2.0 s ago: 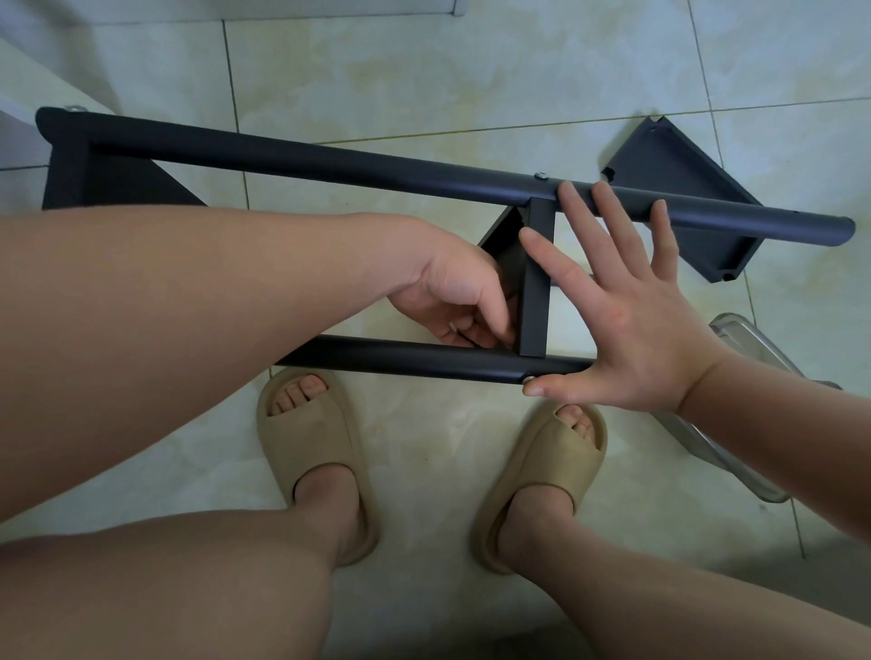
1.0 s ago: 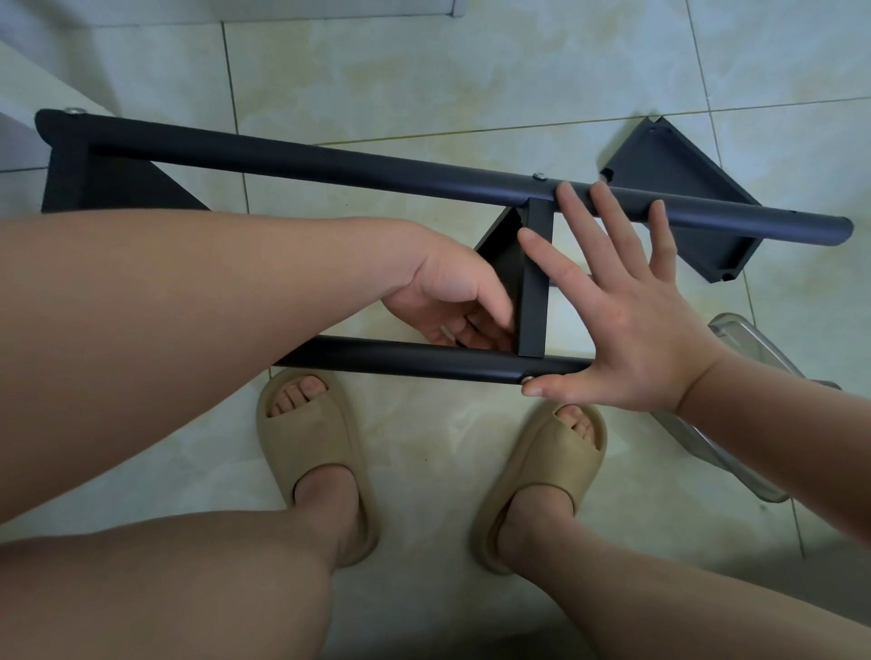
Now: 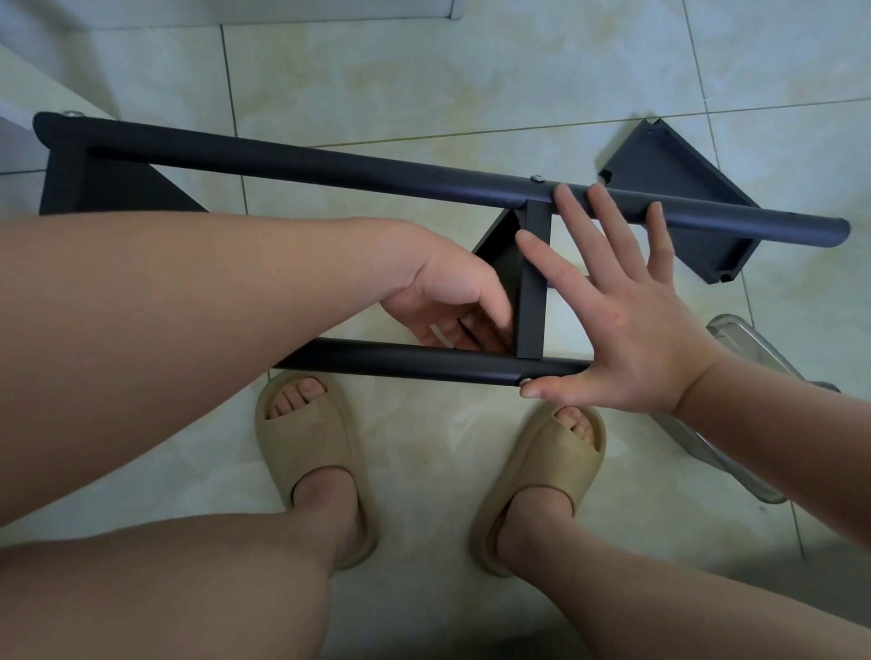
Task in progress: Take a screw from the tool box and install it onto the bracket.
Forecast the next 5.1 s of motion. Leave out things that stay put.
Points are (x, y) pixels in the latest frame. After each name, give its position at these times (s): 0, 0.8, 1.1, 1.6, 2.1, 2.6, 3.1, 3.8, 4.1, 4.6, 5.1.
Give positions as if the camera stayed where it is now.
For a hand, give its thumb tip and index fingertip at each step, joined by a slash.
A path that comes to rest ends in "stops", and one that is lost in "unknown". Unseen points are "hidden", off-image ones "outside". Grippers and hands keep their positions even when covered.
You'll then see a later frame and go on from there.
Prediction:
black metal shelf rack frame: (523, 275) (523, 277) (504, 291) (494, 298) (463, 235) (449, 211) (447, 201) stops
left hand: (505, 344)/(519, 357) (497, 338)/(521, 348) (496, 336)/(452, 361) (427, 255)/(427, 250) (374, 98)/(406, 66) (382, 77)/(393, 70) (443, 209)/(422, 226) (467, 272)/(446, 284) (467, 274)/(446, 287) (507, 241)/(468, 210) (715, 385)/(686, 344)
right hand: (511, 380)/(525, 230) (512, 379)/(524, 232) (513, 377)/(518, 223) (554, 310)/(567, 221) (489, 147)/(518, 55) (461, 114)/(478, 59) (486, 249)/(483, 208) (499, 323)/(496, 311) (501, 298)/(499, 290) (579, 332)/(579, 270) (769, 437)/(773, 391)

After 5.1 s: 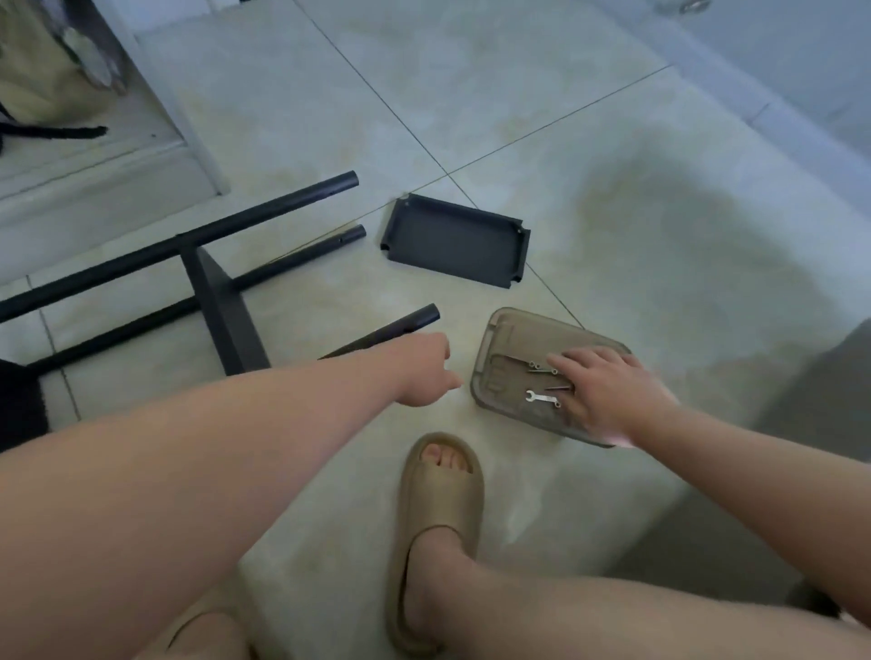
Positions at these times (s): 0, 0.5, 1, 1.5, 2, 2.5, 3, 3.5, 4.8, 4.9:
black metal shelf rack frame: (225, 313) (225, 313) (225, 313) (225, 313) (225, 313) (225, 313) (232, 330) stops
silver screw: hidden hidden hidden (458, 326) (341, 361) (229, 394) (257, 419) (251, 418) hidden hidden
left hand: (461, 373)/(444, 350) (484, 367)/(477, 372) (489, 367)/(475, 363) (347, 363)/(338, 360) (147, 390)/(148, 393) (215, 364)/(231, 383) (250, 371)/(254, 400) (249, 375)/(248, 402) (247, 378)/(243, 401) (244, 376)/(239, 402)
right hand: (552, 391)/(545, 352) (546, 379)/(540, 369) (546, 366)/(548, 364) (452, 321)/(444, 325) (247, 363)/(239, 364) (249, 396)/(236, 395) (273, 427)/(269, 425) (267, 425)/(265, 425) (253, 406)/(256, 407) (252, 407)/(260, 407)

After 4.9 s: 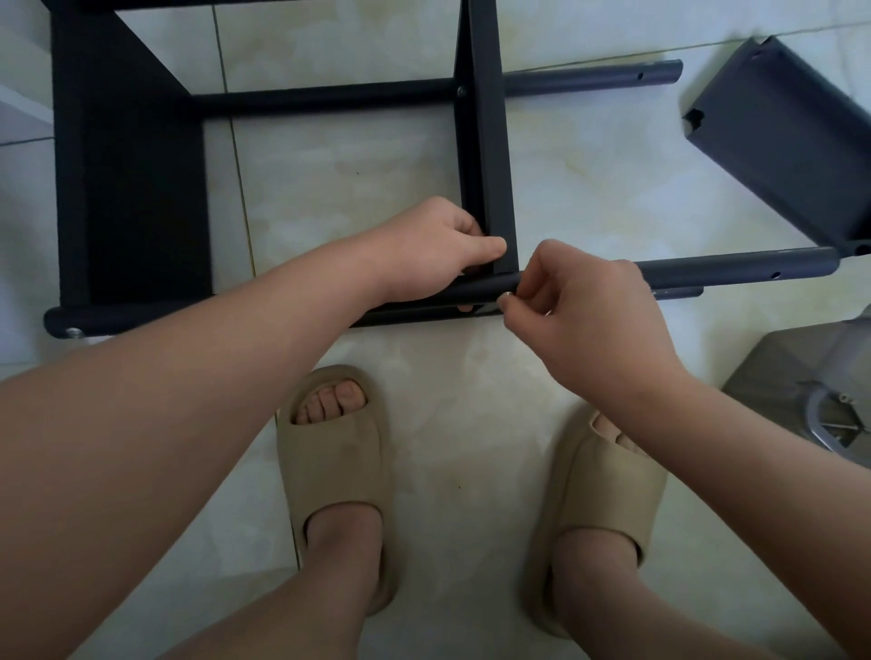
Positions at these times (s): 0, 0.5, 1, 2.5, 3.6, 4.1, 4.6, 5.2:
black metal shelf rack frame: (485, 152) (485, 130) (485, 130) (485, 130) (485, 130) (485, 138) (497, 199) (500, 203)
left hand: (502, 242)/(477, 274) (576, 228)/(529, 207) outside/(855, 277) (830, 368)/(803, 346) (524, 127)/(559, 192) (511, 195)/(470, 235) (516, 272)/(465, 306) (411, 313)/(463, 305)
right hand: (508, 296)/(532, 305) (655, 347)/(658, 252) outside (830, 384)/(824, 381) (624, 189)/(602, 130) (498, 299)/(531, 281) (497, 383)/(533, 358) (488, 371)/(493, 259)

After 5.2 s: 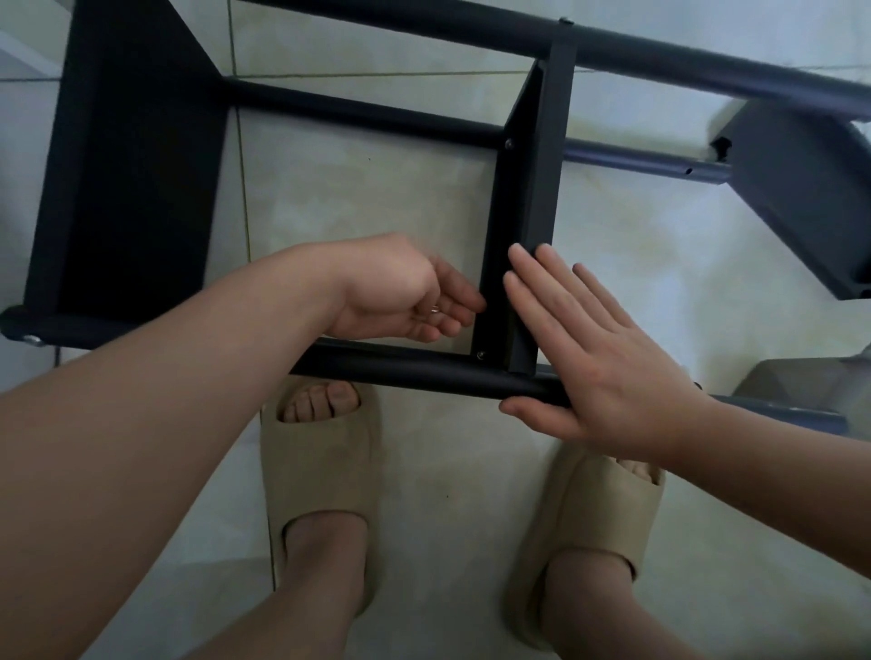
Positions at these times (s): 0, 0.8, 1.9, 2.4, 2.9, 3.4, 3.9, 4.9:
left hand: (421, 317)/(477, 315) (496, 325)/(507, 328) (501, 347)/(513, 352) (503, 354)/(510, 356) (502, 354)/(505, 356) (504, 354)/(509, 356) stops
right hand: (500, 388)/(516, 271) (497, 386)/(515, 272) (498, 382)/(528, 259) stops

